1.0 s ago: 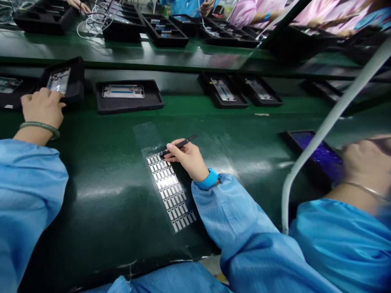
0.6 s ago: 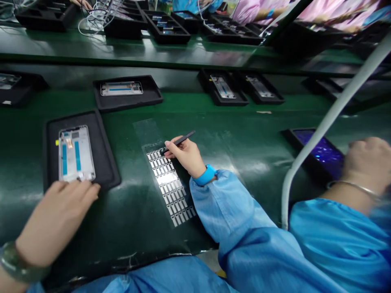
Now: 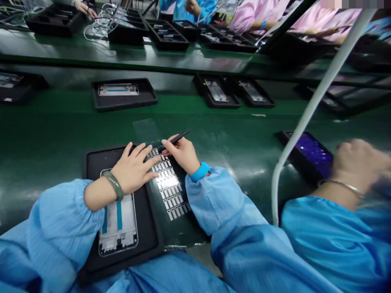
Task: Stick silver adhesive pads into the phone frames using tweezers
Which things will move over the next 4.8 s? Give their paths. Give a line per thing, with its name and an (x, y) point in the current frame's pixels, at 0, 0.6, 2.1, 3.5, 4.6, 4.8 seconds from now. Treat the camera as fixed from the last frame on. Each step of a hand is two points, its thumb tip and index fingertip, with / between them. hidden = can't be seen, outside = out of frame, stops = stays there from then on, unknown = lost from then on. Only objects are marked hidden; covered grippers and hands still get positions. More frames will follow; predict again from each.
black tweezers: (174, 141) (172, 140) (141, 138) (125, 167) (128, 150) (128, 150)
small silver adhesive pad: hidden hidden (119, 157) (108, 171) stops
left hand: (158, 174)/(160, 159) (158, 170)/(158, 159) (110, 180)/(112, 169) (108, 192)/(110, 175) (109, 189)/(115, 172) (109, 189)/(114, 172)
right hand: (162, 141)/(166, 143) (160, 140)/(164, 142) (123, 144)/(127, 144) (110, 169)/(111, 169) (114, 156)/(115, 154) (114, 156)/(114, 154)

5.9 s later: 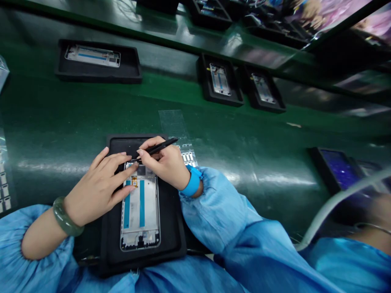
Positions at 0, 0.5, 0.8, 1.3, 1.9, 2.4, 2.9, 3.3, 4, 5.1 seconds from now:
black tweezers: (156, 148) (151, 158) (149, 156) (157, 146) (158, 148) (153, 156) (158, 157) (159, 151) (145, 161) (159, 152)
right hand: (141, 151)/(141, 151) (138, 157)/(136, 156) (136, 156)/(134, 155) (142, 149)/(142, 148) (142, 151)/(143, 150) (140, 155)/(138, 155) (142, 156)/(140, 156) (142, 152)/(141, 152) (137, 158)/(134, 160) (142, 155)/(141, 154)

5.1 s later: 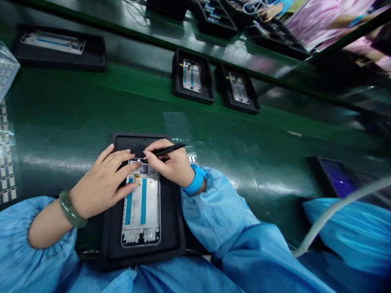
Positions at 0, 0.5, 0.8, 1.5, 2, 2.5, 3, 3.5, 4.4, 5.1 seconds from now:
black tweezers: (164, 151) (160, 149) (160, 151) (201, 98) (209, 101) (219, 104) (232, 108) (217, 124) (198, 145) (192, 145)
black tray with phone frame: (142, 202) (142, 202) (142, 202) (146, 201) (138, 187) (165, 64) (159, 49) stops
black tray with phone frame: (192, 77) (192, 77) (192, 77) (192, 77) (184, 67) (228, 65) (213, 62) (141, 165) (142, 204) (142, 204)
left hand: (135, 182)/(140, 164) (134, 182)/(139, 170) (134, 182)/(138, 170) (181, 199)/(163, 185) (167, 173)/(160, 167) (151, 93)/(149, 80) (57, 71)/(38, 73) (109, 119)/(102, 103) (157, 180)/(155, 156) (176, 181)/(176, 164)
right hand: (147, 153)/(146, 153) (144, 152)/(143, 150) (143, 153)/(143, 152) (199, 102)/(192, 98) (193, 92)/(194, 85) (229, 86)/(233, 77) (225, 109)/(223, 98) (158, 216)/(158, 216) (184, 145)/(187, 146) (181, 144)/(183, 145)

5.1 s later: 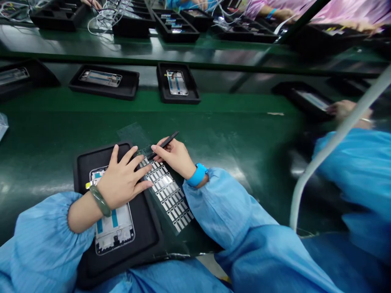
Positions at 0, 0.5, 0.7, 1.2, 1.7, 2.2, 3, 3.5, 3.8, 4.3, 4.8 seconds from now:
black tweezers: (162, 146) (162, 145) (163, 143) (155, 149) (131, 145) (120, 150) (120, 151) (121, 151) (121, 152) (121, 151) (120, 146)
small silver adhesive pad: hidden hidden hidden (130, 168) (105, 166) (100, 175) (100, 176) (100, 176) (100, 176) hidden hidden
left hand: (152, 182)/(153, 167) (151, 183)/(153, 167) (151, 182)/(152, 167) (130, 169)/(132, 171) (98, 187)/(100, 172) (100, 192)/(102, 181) (100, 193)/(101, 179) unknown
right hand: (151, 147)/(156, 147) (150, 146)/(154, 146) (152, 145)/(155, 144) (140, 149)/(144, 148) (113, 149)/(119, 148) (102, 156)/(111, 155) (102, 157)/(110, 155) (103, 157)/(110, 155) (104, 157)/(110, 155) (105, 155)/(112, 152) (104, 152)/(108, 148)

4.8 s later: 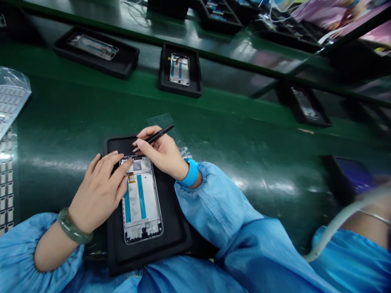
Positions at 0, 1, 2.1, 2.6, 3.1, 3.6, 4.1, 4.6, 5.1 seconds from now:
black tweezers: (153, 138) (147, 145) (155, 144) (148, 145) stops
left hand: (124, 178)/(132, 161) (125, 178)/(131, 161) (132, 183)/(133, 161) unknown
right hand: (137, 141)/(138, 137) (134, 148)/(135, 147) (137, 148)/(139, 145) (134, 148)/(135, 147) stops

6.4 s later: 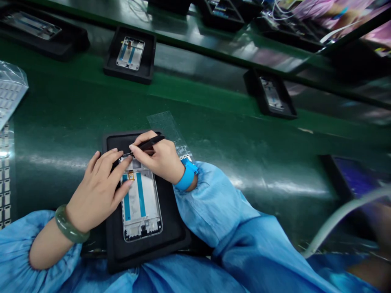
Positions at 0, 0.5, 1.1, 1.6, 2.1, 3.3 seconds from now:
black tweezers: (147, 145) (148, 147) (151, 143) (148, 145) (150, 144) (219, 81)
black tray with phone frame: (143, 198) (143, 198) (143, 198) (143, 198) (143, 198) (174, 75)
left hand: (129, 181)/(131, 159) (130, 181)/(131, 159) (129, 180)/(131, 159) (129, 180)/(131, 158) (129, 180)/(132, 159) (102, 80)/(96, 66)
right hand: (132, 147)/(135, 147) (133, 147)/(136, 148) (135, 146)/(138, 146) (133, 146)/(136, 147) (135, 147)/(136, 147) (212, 85)/(211, 91)

